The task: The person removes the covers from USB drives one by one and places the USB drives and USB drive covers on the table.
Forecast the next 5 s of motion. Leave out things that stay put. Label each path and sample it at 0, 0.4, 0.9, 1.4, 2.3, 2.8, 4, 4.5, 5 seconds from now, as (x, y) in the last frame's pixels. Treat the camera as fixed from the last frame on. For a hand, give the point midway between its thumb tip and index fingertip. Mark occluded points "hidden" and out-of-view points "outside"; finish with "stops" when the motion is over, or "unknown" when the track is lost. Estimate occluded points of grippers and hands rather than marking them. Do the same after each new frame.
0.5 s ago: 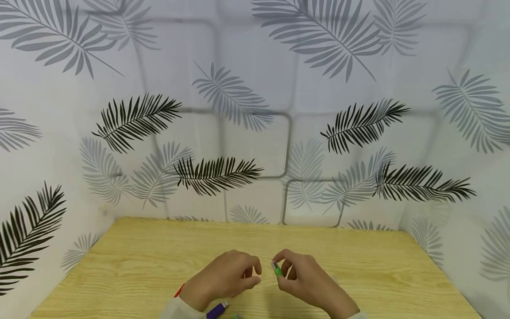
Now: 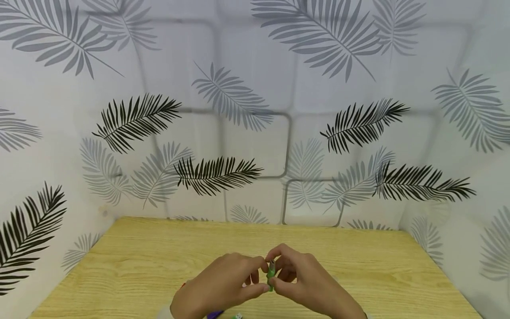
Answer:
green USB drive: (271, 276) (266, 277) (256, 274) (254, 275) (254, 280) (251, 279) (249, 280) (249, 288) (250, 297)
clear plastic USB drive cover: (272, 266) (274, 272) (267, 271) (266, 273) (267, 280) (273, 277) (301, 257) (317, 263) (324, 280)
left hand: (269, 272) (266, 273) (256, 272) (259, 272) (259, 277) (252, 273) (252, 271) (253, 280) (252, 287)
right hand: (266, 262) (266, 266) (264, 266) (263, 269) (269, 275) (277, 268) (295, 250) (311, 256) (319, 273)

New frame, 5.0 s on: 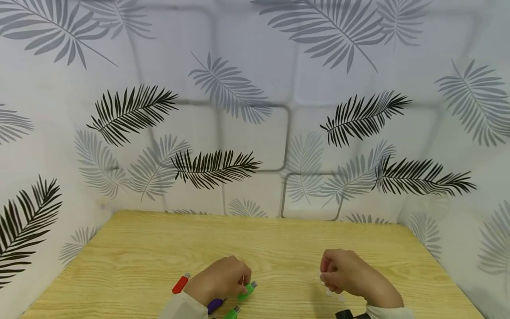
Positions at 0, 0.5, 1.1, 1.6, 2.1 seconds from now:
right hand: (317, 267) (330, 279) (328, 285) (329, 287) (334, 281)

